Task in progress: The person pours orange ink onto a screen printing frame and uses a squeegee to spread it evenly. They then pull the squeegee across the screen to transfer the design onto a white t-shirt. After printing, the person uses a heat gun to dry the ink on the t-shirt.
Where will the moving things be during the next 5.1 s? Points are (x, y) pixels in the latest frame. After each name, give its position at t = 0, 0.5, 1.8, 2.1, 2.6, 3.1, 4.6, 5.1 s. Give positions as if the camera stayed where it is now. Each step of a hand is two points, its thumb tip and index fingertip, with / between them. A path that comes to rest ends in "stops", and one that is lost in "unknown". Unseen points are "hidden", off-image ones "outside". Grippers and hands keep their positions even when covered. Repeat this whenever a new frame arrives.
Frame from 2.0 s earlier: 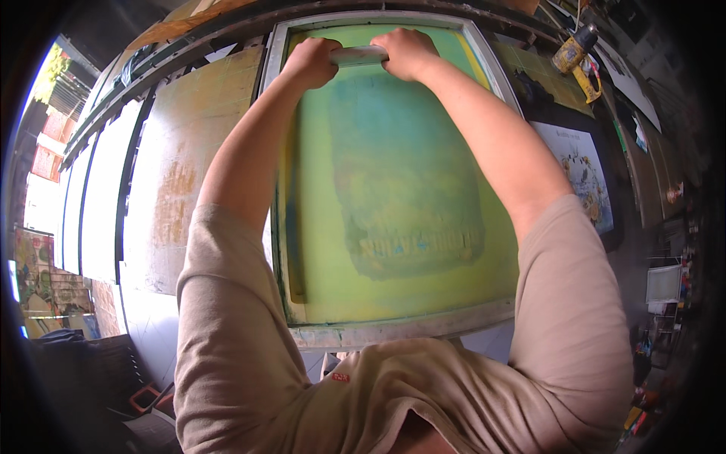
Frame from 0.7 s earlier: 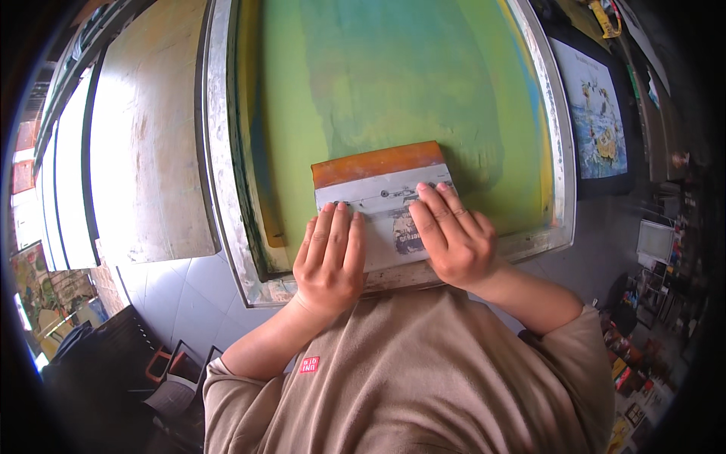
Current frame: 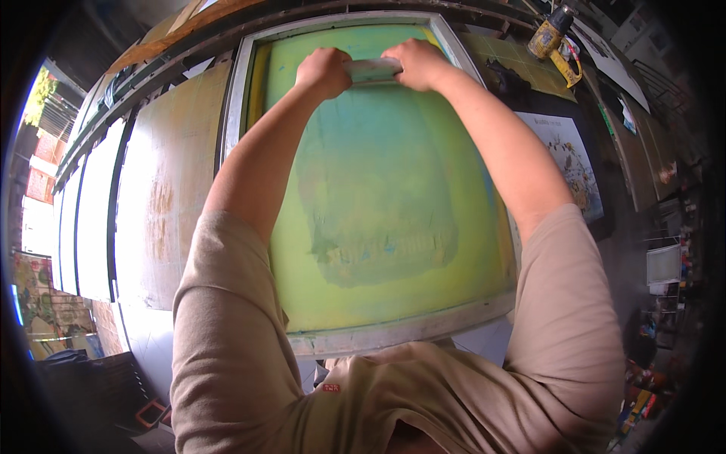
metal squeegee with orange blade: (372, 72) (381, 83) (403, 261) (385, 93) (383, 96) (421, 260) (449, 250) (447, 260)
left hand: (341, 79)/(350, 66) (343, 99)/(353, 89) (365, 277)/(375, 256) (351, 114)/(361, 88) (350, 109)/(359, 91) (381, 285)/(396, 258) (412, 265)/(430, 241) (414, 284)/(430, 260)
right hand: (400, 76)/(387, 64) (411, 95)/(394, 79) (441, 267)/(422, 245) (424, 108)/(399, 86) (410, 100)/(397, 91) (455, 267)/(444, 250) (485, 252)/(476, 234) (484, 273)/(473, 256)

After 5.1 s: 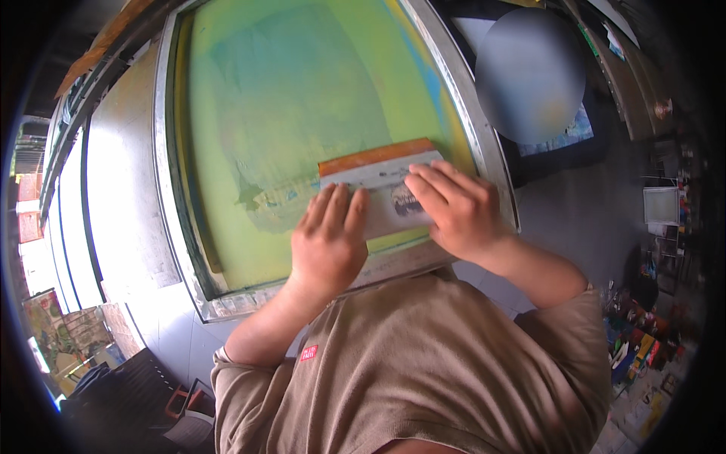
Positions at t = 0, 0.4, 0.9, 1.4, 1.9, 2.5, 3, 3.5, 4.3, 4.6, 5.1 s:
metal squeegee with orange blade: (382, 187) (353, 42) (335, 43) (370, 201) (418, 79) (458, 82) (544, 102) (561, 392) (499, 431) (528, 401) (550, 394)
aluminum printing frame with green mesh: (315, 113) (315, 113) (315, 113) (315, 113) (315, 113) (295, 100) (301, 103) (562, 298) (556, 362) (567, 307) (569, 282)
left hand: (347, 220)/(358, 189) (312, 64)/(325, 36) (296, 61)/(309, 38) (345, 237)/(346, 210) (206, 146)/(161, 120) (196, 213)/(192, 224) (191, 219)/(184, 230) (364, 304)/(350, 257) (461, 316)/(474, 278) (418, 271)/(419, 224) (385, 261)/(371, 212)
right hand: (436, 199)/(415, 179) (394, 52)/(369, 28) (368, 46)/(350, 31) (407, 214)/(400, 195) (454, 99)/(450, 85) (482, 88)/(467, 84) (560, 134)/(547, 115) (544, 395)/(552, 386) (488, 433)/(498, 425) (507, 412)/(519, 402) (528, 402)/(539, 391)

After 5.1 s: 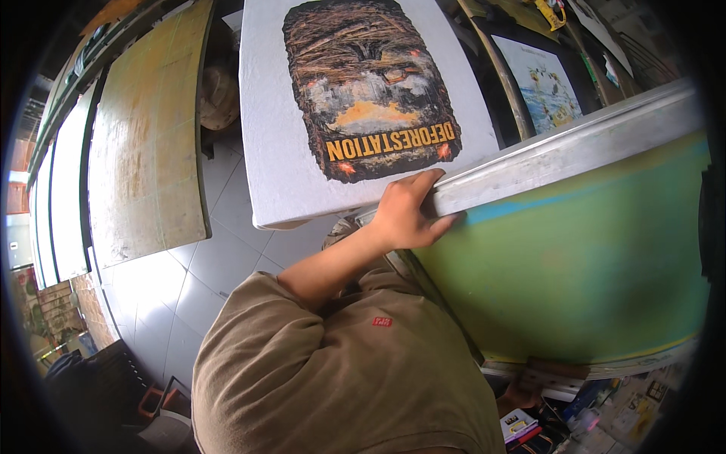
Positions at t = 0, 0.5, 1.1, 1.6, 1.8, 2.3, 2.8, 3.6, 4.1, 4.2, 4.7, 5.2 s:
metal squeegee with orange blade: (556, 380) (571, 381) (570, 378) (570, 374) (567, 372) (564, 375) (550, 369) (567, 166) (500, 86) (498, 87) (497, 101) (494, 83)
aluminum printing frame with green mesh: (579, 259) (577, 261) (579, 268) (571, 267) (565, 262) (558, 253) (577, 232) (421, 80) (352, 84) (354, 84) (364, 87) (360, 75)
left hand: (449, 219)/(441, 172) (433, 202)/(432, 173) (353, 137)/(355, 115) (299, 110)/(297, 86) (299, 116)/(299, 93) (346, 126)/(344, 115) (449, 186)/(447, 165) (250, 168)/(250, 173) (222, 185)/(219, 201) (223, 186)/(219, 202) (226, 174)/(224, 198) (219, 148)/(228, 168)
right hand: (536, 389)/(544, 379) (548, 392)/(556, 381) (552, 388)/(559, 379) (547, 380)/(542, 379) (547, 374)/(543, 373) (548, 382)/(543, 381) (541, 381)/(543, 373) (575, 191)/(567, 181) (519, 99)/(507, 99) (517, 100)/(505, 101) (513, 113)/(503, 111) (511, 93)/(500, 94)

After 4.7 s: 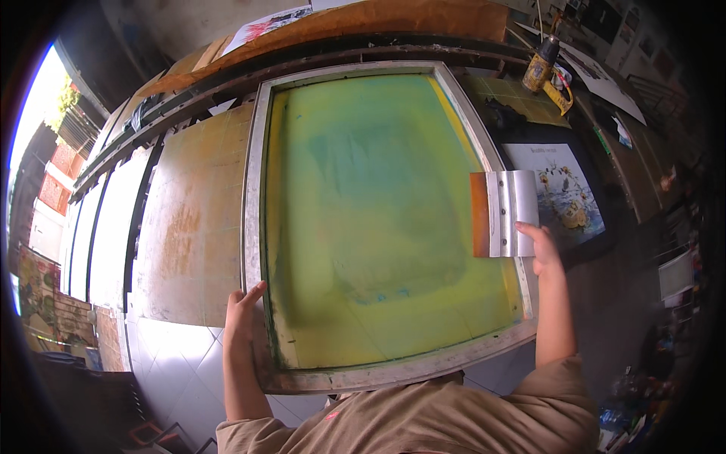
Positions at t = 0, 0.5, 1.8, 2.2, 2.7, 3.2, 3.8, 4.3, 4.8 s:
metal squeegee with orange blade: (504, 213) (501, 195) (509, 195) (509, 194) (528, 187) (420, 256) (361, 137) (338, 134) (361, 264)
aluminum printing frame with green mesh: (383, 210) (380, 198) (389, 226) (389, 226) (388, 235) (383, 205) stops
left hand: (259, 280)/(256, 297) (254, 257)/(262, 273) (257, 261)/(250, 274) (256, 264)/(250, 274) (256, 258)/(262, 265) (268, 260)/(257, 268) (333, 156)/(332, 122) (310, 142)/(327, 126) (327, 286)/(344, 260)
right hand: (518, 224)/(511, 222) (516, 204)/(508, 205) (525, 200)/(524, 196) (525, 202)/(522, 198) (542, 198)/(540, 188) (458, 267)/(449, 238) (395, 146)/(383, 126) (360, 136)/(348, 121) (398, 271)/(387, 252)

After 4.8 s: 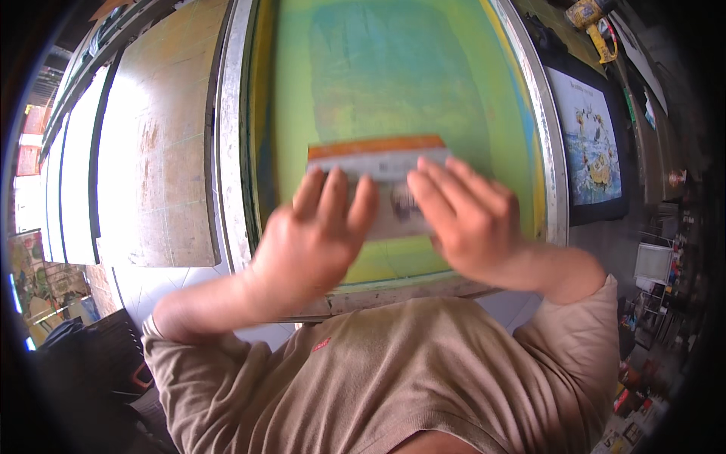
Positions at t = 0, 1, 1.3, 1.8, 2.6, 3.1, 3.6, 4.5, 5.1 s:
metal squeegee with orange blade: (383, 185) (363, 31) (379, 160) (390, 166) outside (422, 208) (411, 4) (427, 234) (438, 211)
left hand: (333, 213)/(359, 178) (320, 47)/(347, 26) (335, 194)/(359, 157) (338, 184)/(363, 161) (379, 11)/outside (391, 243)/(408, 208) (368, 9)/outside (400, 273)/(414, 242) (392, 226)/(416, 199)
right hand: (433, 198)/(423, 172) (395, 48)/(377, 24) (418, 179)/(405, 153) (430, 179)/(408, 148) (455, 24)/outside (467, 231)/(452, 202) (438, 20)/outside (458, 259)/(454, 239) (467, 225)/(457, 197)

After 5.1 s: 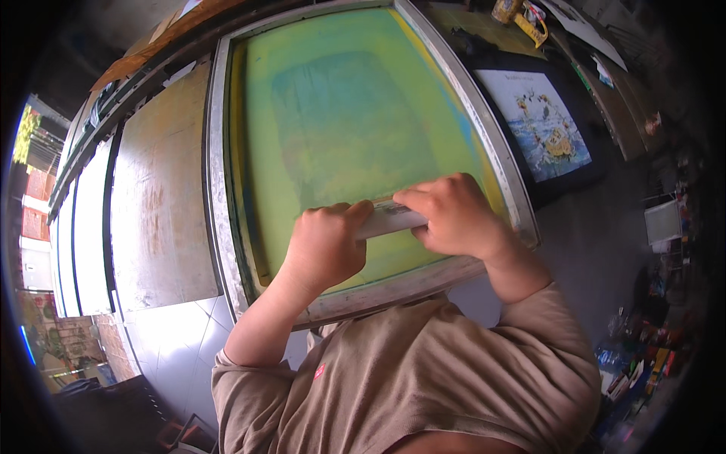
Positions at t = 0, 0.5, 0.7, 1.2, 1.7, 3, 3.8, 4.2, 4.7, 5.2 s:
metal squeegee with orange blade: (388, 217) (390, 213) (393, 207) (394, 209) (397, 206) (361, 59) (373, 61) (378, 109) (410, 218) (340, 63)
left hand: (351, 237)/(366, 210) (360, 229)/(372, 201) (367, 223)/(379, 195) (368, 224)/(381, 197) (368, 228)/(380, 197) (330, 67)/(340, 55) (340, 76)/(352, 59) (351, 123)/(361, 103) (376, 264)/(389, 227) (310, 86)/(320, 63)
right hand: (419, 225)/(402, 202) (425, 218)/(409, 198) (428, 212)/(414, 193) (429, 216)/(417, 197) (427, 209)/(414, 192) (386, 68)/(371, 56) (397, 74)/(376, 53) (410, 117)/(392, 98) (437, 234)/(428, 214) (376, 69)/(365, 65)

